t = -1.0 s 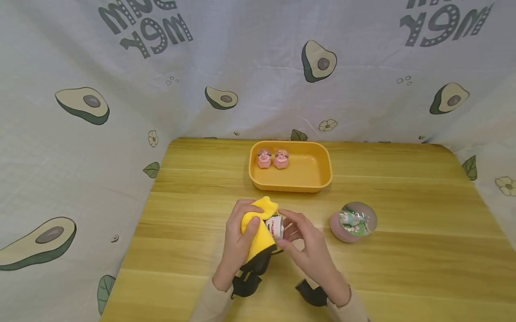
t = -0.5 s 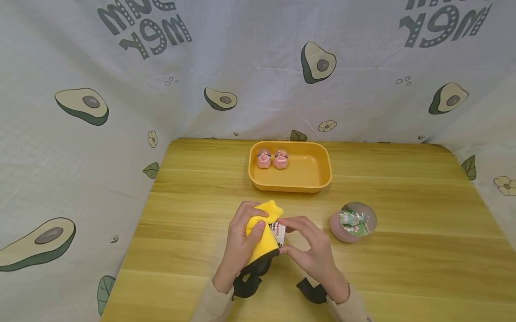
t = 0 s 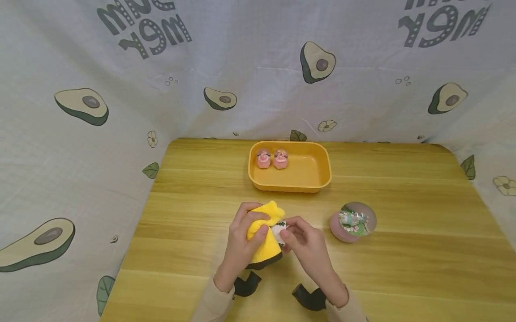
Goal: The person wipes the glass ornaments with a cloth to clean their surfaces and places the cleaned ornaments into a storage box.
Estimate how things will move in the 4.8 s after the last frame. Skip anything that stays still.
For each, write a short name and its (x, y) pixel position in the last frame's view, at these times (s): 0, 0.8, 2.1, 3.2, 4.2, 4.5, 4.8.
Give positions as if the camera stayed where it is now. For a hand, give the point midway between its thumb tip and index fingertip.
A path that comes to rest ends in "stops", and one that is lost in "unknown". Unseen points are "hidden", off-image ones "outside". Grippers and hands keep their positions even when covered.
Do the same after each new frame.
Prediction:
yellow cleaning cloth: (264, 235) (260, 234) (260, 234) (256, 230) (260, 227) (254, 225) (254, 225)
small snow globe with white base: (278, 232) (274, 231) (274, 232) (270, 227) (279, 226) (281, 222) (285, 220)
left hand: (279, 224) (274, 219) (274, 220) (268, 212) (271, 220) (263, 215) (261, 213)
right hand: (290, 230) (288, 235) (288, 235) (280, 230) (295, 226) (299, 224) (302, 224)

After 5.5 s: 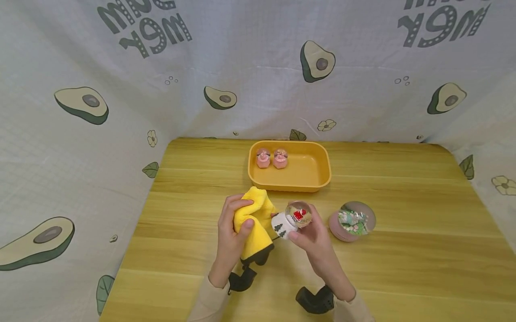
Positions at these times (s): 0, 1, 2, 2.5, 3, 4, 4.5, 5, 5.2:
small snow globe with white base: (292, 219) (277, 226) (275, 228) (274, 227) stops
left hand: (262, 212) (271, 211) (273, 217) (274, 220) (273, 216) (271, 214) (272, 213) (270, 212) (269, 210)
right hand: (299, 219) (289, 230) (286, 230) (289, 230) (287, 226) (286, 224) (285, 229) (287, 223) (283, 230)

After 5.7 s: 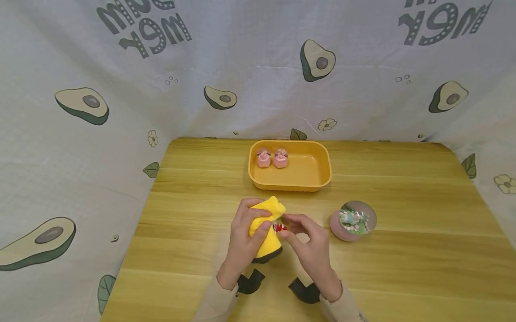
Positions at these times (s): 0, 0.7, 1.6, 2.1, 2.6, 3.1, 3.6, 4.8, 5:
yellow cleaning cloth: (264, 229) (257, 229) (269, 230) (264, 224) (260, 223) (246, 222) (243, 225) stops
small snow globe with white base: (277, 227) (272, 225) (282, 228) (278, 222) (283, 224) (291, 212) (303, 183) (300, 164) (299, 162)
left hand: (279, 219) (269, 209) (281, 222) (276, 213) (270, 209) (251, 208) (247, 211) stops
right hand: (291, 226) (284, 233) (294, 226) (289, 222) (291, 222) (301, 207) (315, 176) (310, 155) (309, 155)

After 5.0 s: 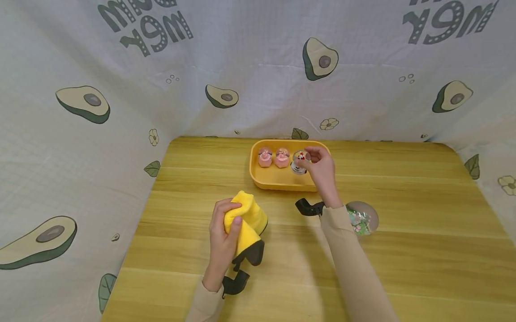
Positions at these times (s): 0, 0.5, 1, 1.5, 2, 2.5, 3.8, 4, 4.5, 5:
right hand: (311, 154) (309, 153) (309, 153) (310, 153) (309, 153) (308, 153) (346, 147) (362, 161) (388, 196) (389, 217)

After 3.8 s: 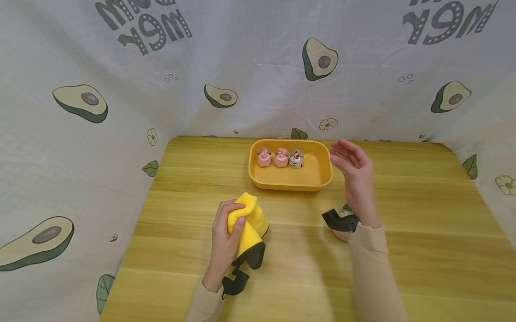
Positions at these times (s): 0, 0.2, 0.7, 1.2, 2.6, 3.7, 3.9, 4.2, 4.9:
large snow globe with pink base: (348, 223) (348, 223) (348, 223) (348, 223) (356, 222) (358, 216) (362, 213) (357, 215) (332, 215)
right hand: (345, 148) (362, 161) (387, 196) (388, 217) (362, 226) (362, 224) (363, 222) (357, 224) (347, 223)

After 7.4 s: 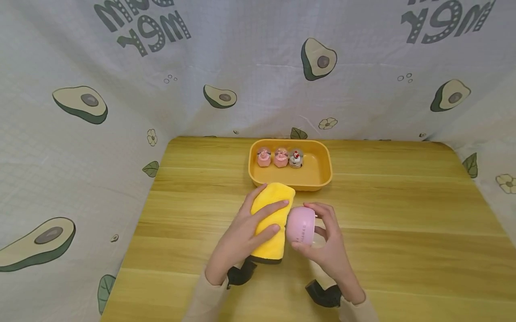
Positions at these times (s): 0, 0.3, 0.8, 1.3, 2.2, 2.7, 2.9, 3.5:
left hand: (294, 216) (289, 211) (285, 215) (289, 217) (289, 225) stops
right hand: (309, 226) (304, 225) (301, 229) (305, 228) (303, 235) (305, 223) (301, 229) (300, 222)

